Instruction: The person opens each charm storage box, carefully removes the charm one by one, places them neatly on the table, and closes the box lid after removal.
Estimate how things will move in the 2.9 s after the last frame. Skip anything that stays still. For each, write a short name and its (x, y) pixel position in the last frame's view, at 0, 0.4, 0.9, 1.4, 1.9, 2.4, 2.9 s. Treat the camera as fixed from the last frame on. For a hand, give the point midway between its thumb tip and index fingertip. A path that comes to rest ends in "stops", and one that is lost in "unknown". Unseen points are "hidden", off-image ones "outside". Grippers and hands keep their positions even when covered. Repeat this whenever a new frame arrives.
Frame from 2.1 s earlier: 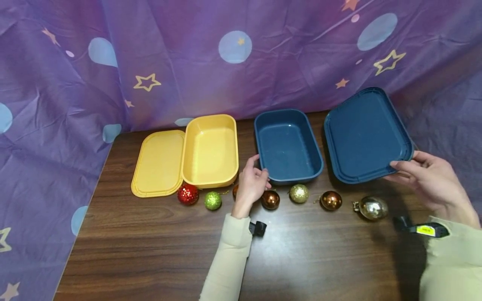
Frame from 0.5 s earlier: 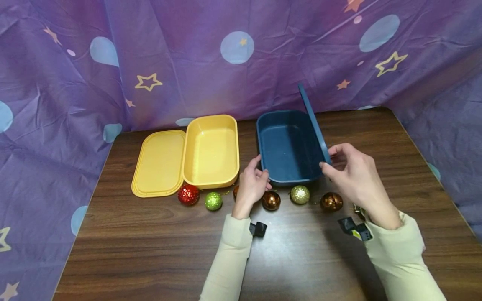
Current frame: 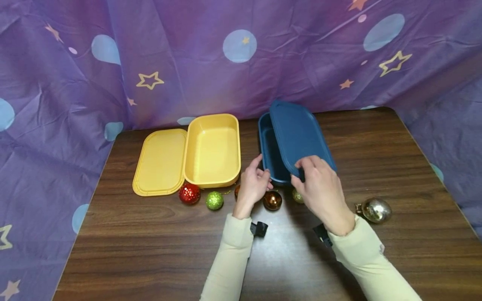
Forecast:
blue plastic lid: (300, 140) (297, 144) (295, 144) (294, 144) stops
right hand: (301, 171) (290, 176) (285, 177) (283, 177) (280, 177) stops

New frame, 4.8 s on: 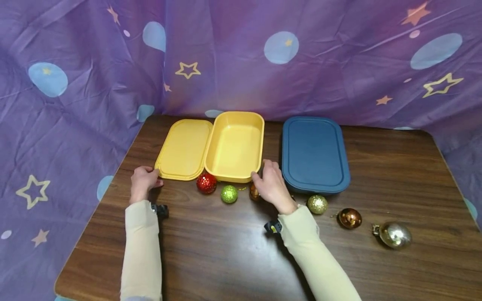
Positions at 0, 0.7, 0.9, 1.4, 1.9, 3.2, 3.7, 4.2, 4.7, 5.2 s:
yellow plastic lid: (185, 149) (184, 149) (183, 148) (183, 144) (183, 142) (182, 134) (190, 129) (216, 122) (230, 139) (233, 144)
left hand: (164, 170) (168, 170) (165, 168) (169, 159) (170, 154) (168, 146) (181, 143) (219, 147) (249, 162) (257, 173)

